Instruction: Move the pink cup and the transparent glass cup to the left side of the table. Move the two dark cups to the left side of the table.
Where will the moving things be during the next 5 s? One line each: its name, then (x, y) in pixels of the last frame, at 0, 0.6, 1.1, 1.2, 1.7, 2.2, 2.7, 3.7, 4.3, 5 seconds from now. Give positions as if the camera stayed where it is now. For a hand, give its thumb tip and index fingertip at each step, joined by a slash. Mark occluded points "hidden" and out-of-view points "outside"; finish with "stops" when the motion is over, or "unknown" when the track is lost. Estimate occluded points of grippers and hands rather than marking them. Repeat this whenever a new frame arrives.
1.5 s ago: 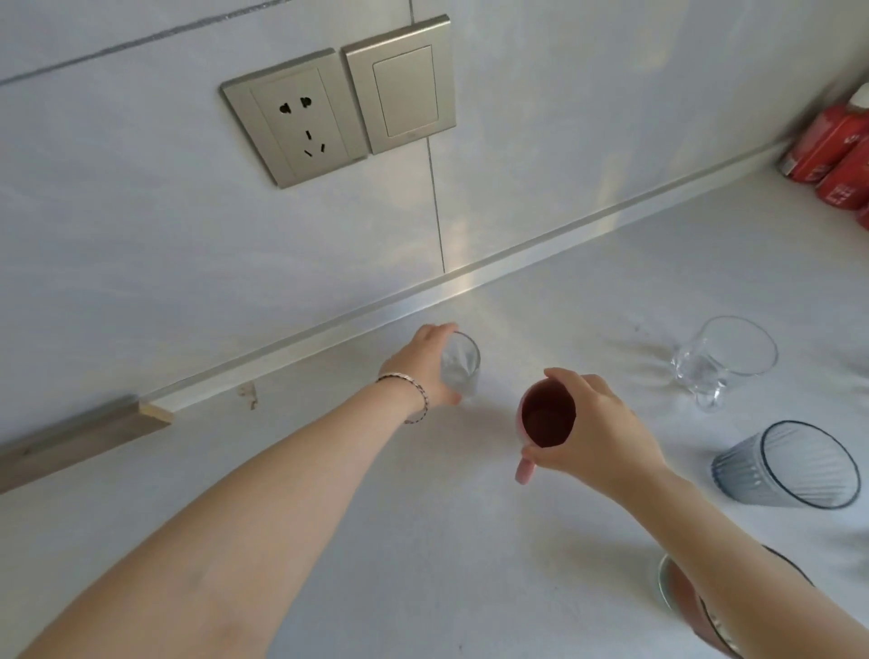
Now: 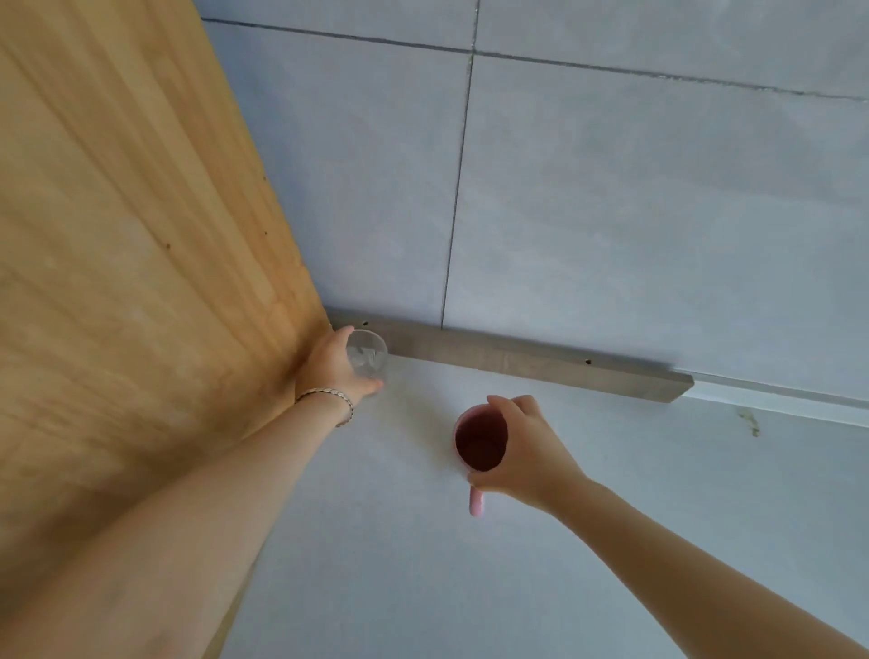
pink mug: (482, 442) (424, 362) (416, 362) stops
dark glass with orange band: outside outside outside outside outside outside outside (524, 420) (503, 373) (496, 374)
ribbed grey glass: outside outside outside outside outside outside outside (693, 535) (557, 388) (560, 383)
left hand: (383, 383)/(350, 326) (384, 379)/(355, 328) (561, 495)/(571, 508) (651, 539)/(670, 559) outside outside outside (567, 457)/(518, 388) (531, 394)/(494, 329) (705, 518)/(712, 527)
right hand: (467, 480)/(484, 395) (417, 402)/(448, 340) (723, 630)/(717, 586) outside/(819, 643) outside outside outside (693, 574)/(695, 469) (550, 404)/(569, 350) (849, 644)/(817, 596)

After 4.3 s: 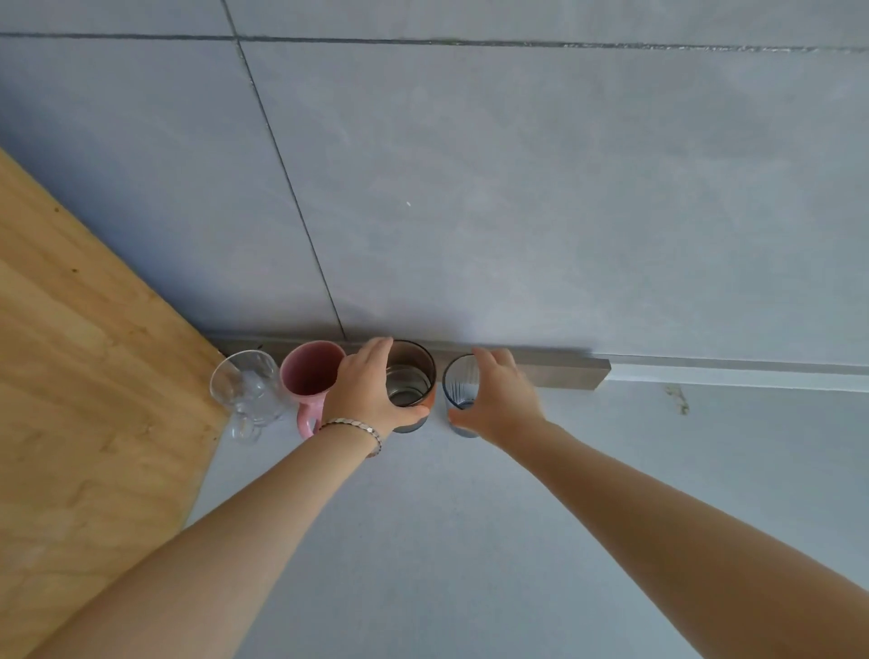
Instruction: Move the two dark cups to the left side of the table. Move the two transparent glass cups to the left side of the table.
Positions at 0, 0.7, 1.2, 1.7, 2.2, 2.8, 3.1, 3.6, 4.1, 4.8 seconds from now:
clear glass mug: outside outside outside outside outside outside (645, 637) (374, 619) (264, 549) (210, 488)
clear glass mug: outside outside outside outside outside outside (862, 655) (533, 411) (530, 404) (530, 404)
left hand: (429, 403)/(388, 337) (605, 520)/(612, 528) outside outside outside outside outside/(659, 596) outside/(352, 577) (292, 612)/(243, 527) (278, 530)/(267, 491)
right hand: (450, 411)/(472, 349) (765, 636)/(739, 582) outside outside outside outside outside/(844, 574) (518, 447)/(539, 381) (541, 493)/(561, 405) (558, 612)/(543, 564)

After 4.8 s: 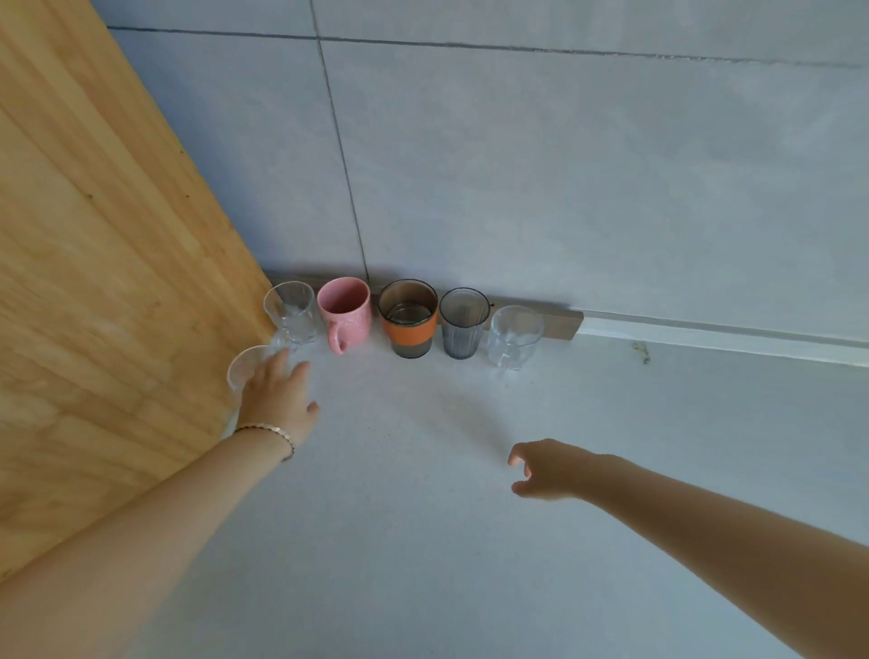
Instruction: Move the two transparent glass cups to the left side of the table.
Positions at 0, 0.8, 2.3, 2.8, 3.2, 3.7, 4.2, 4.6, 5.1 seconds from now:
clear glass mug: outside outside outside outside outside (336, 449) (336, 381) (335, 383) (325, 377)
clear glass mug: outside outside outside outside outside (509, 526) (449, 459) (389, 382) (391, 384)
left hand: (311, 401)/(304, 375) outside outside outside outside (359, 497)/(321, 421) (345, 406)/(315, 346) (342, 399)/(315, 342) (362, 422)/(365, 380)
right hand: (514, 479)/(509, 455) outside outside outside outside (489, 574)/(497, 465) (424, 486)/(453, 413) (367, 407)/(398, 355) (470, 471)/(480, 448)

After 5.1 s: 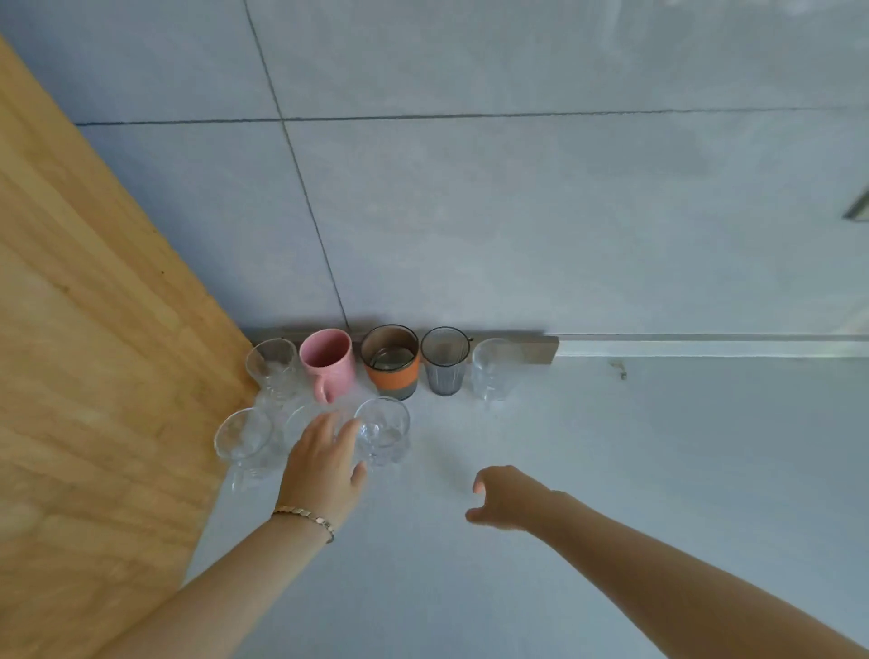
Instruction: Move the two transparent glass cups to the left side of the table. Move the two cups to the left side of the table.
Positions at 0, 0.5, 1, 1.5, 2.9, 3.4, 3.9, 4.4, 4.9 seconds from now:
ribbed grey glass: outside outside outside outside outside outside outside (425, 481) (449, 417)
glass jar mug with handle: hidden hidden hidden hidden hidden hidden outside (581, 514) (533, 450)
left hand: (356, 475)/(355, 432) outside outside outside outside outside outside (450, 504)/(406, 437) (465, 441)/(443, 387)
right hand: (469, 510)/(476, 484) outside unknown

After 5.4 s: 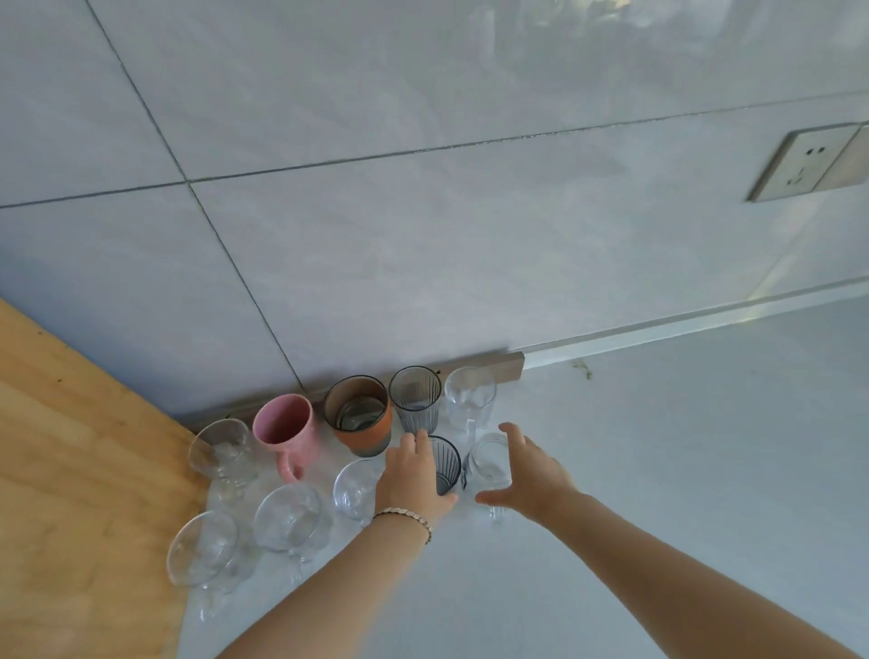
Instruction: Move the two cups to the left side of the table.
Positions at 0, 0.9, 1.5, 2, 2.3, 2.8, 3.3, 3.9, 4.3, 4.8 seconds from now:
left hand: (457, 487)/(422, 424) outside outside unknown
right hand: (475, 498)/(500, 429) outside unknown

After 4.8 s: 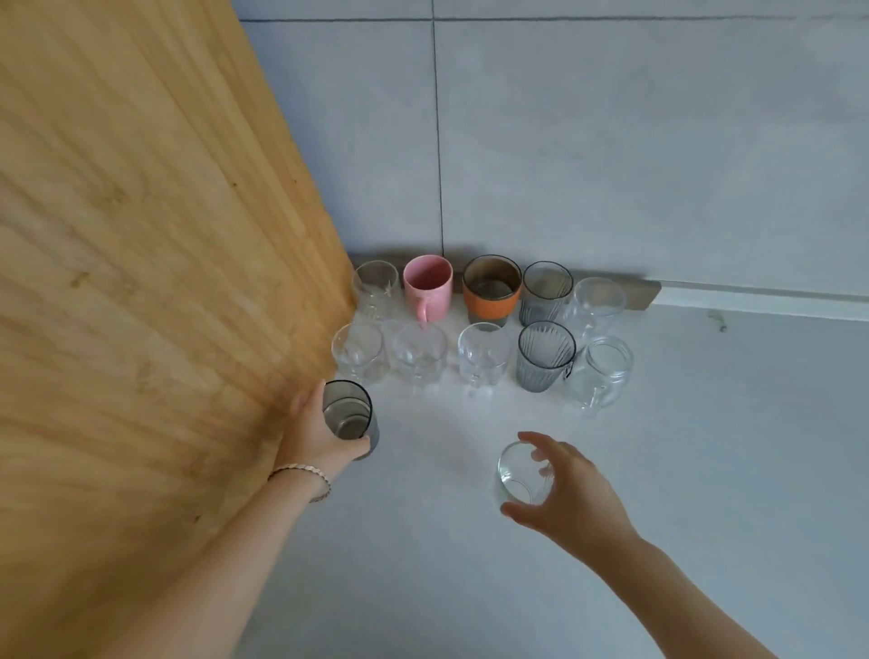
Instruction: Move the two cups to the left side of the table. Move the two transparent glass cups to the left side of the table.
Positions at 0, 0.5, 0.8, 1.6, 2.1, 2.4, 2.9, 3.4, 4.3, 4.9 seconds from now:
smoky grey tumbler: (348, 414) (338, 415) (338, 414) hidden hidden hidden hidden hidden hidden outside
clear glass with red lettering: (524, 474) (397, 422) (400, 430) stops
left hand: (368, 438)/(328, 380) (356, 442)/(325, 374) (365, 446)/(338, 382) outside unknown
right hand: (499, 506)/(513, 430) (375, 441)/(397, 384) (406, 484)/(433, 412) outside unknown

